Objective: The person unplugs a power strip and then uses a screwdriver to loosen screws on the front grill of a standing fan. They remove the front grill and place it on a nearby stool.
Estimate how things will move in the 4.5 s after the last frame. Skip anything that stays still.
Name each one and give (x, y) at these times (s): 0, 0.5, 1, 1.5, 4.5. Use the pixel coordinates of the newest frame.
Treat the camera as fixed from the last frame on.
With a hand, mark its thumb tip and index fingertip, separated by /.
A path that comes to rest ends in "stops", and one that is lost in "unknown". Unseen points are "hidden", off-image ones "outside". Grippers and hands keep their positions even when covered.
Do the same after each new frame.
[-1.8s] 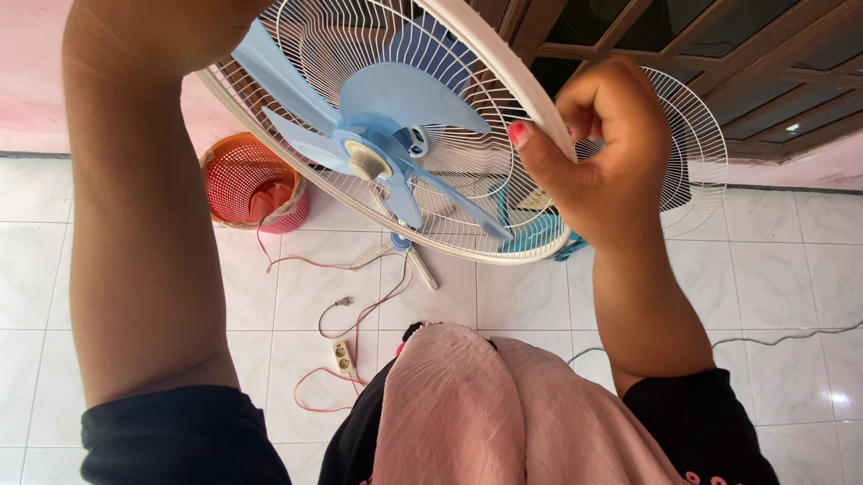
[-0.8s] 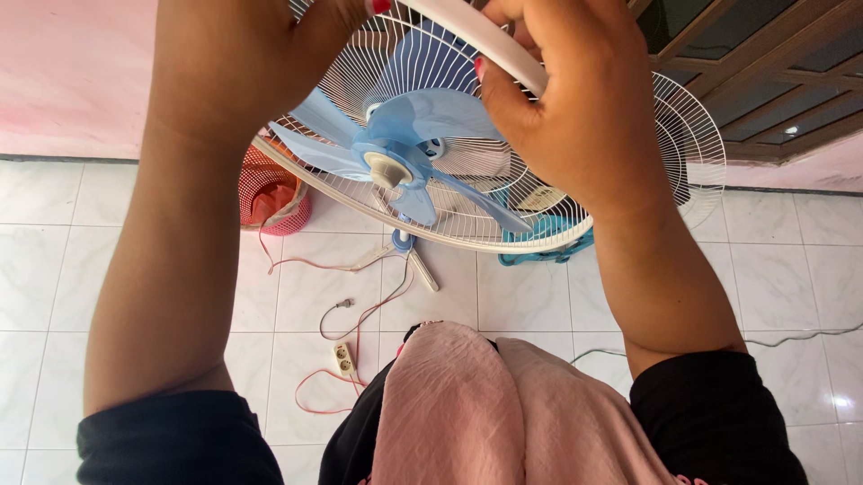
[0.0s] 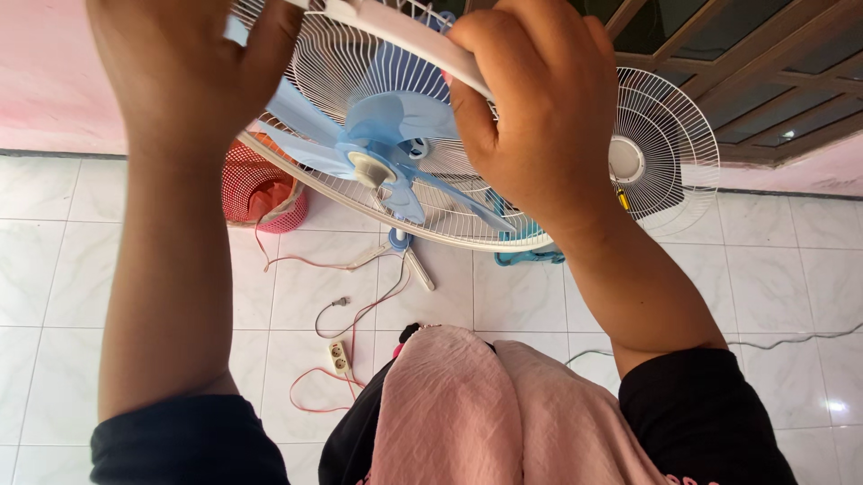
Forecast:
white plastic fan rim ring: (398, 119) (382, 107) (385, 112) (400, 116) (398, 112)
left hand: (258, 28)/outside (166, 26)/(171, 20) (172, 14)/(176, 18) (270, 140)/(272, 137) unknown
right hand: (473, 73)/(470, 58) (488, 50)/(494, 43) (499, 58)/(509, 45) (513, 76)/(520, 46) (487, 69)/(523, 55)

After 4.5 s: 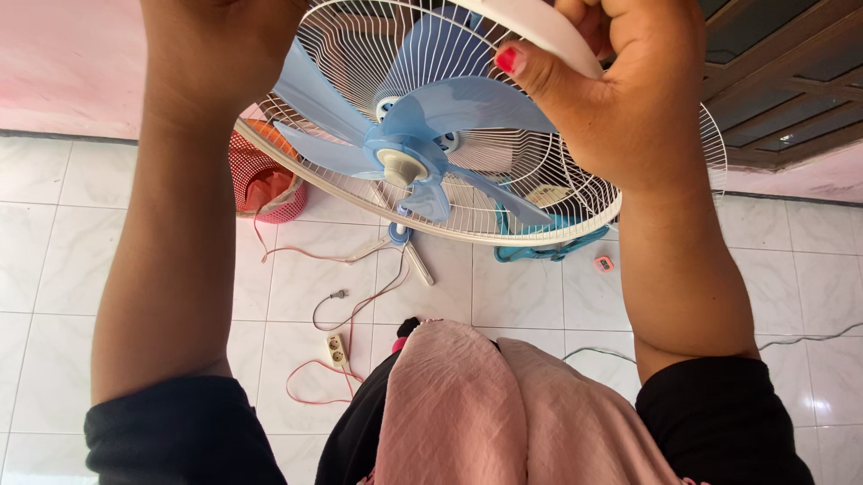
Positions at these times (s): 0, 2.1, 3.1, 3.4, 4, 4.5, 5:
white plastic fan rim ring: (418, 108) (392, 119) (557, 265) (692, 290) (841, 244) (706, 185) (648, 148)
right hand: (513, 65)/(550, 51) (527, 89)/(538, 72) (700, 246)/(720, 229) outside outside (805, 289)/(784, 282) (694, 232)/(723, 233)

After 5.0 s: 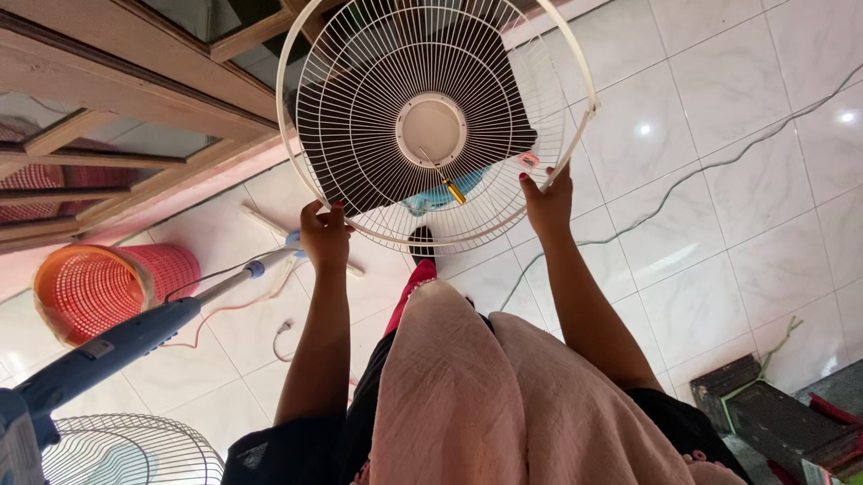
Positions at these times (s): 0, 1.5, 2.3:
white plastic fan rim ring: (436, 92) (458, 131) (434, 136)
yellow-handled screwdriver: (452, 189) (395, 203) (321, 233)
left hand: (338, 204)/(325, 202) (351, 235)/(344, 220) (335, 234)/(326, 230)
right hand: (522, 175)/(561, 155) (404, 220)/(407, 206) (421, 217)/(420, 205)

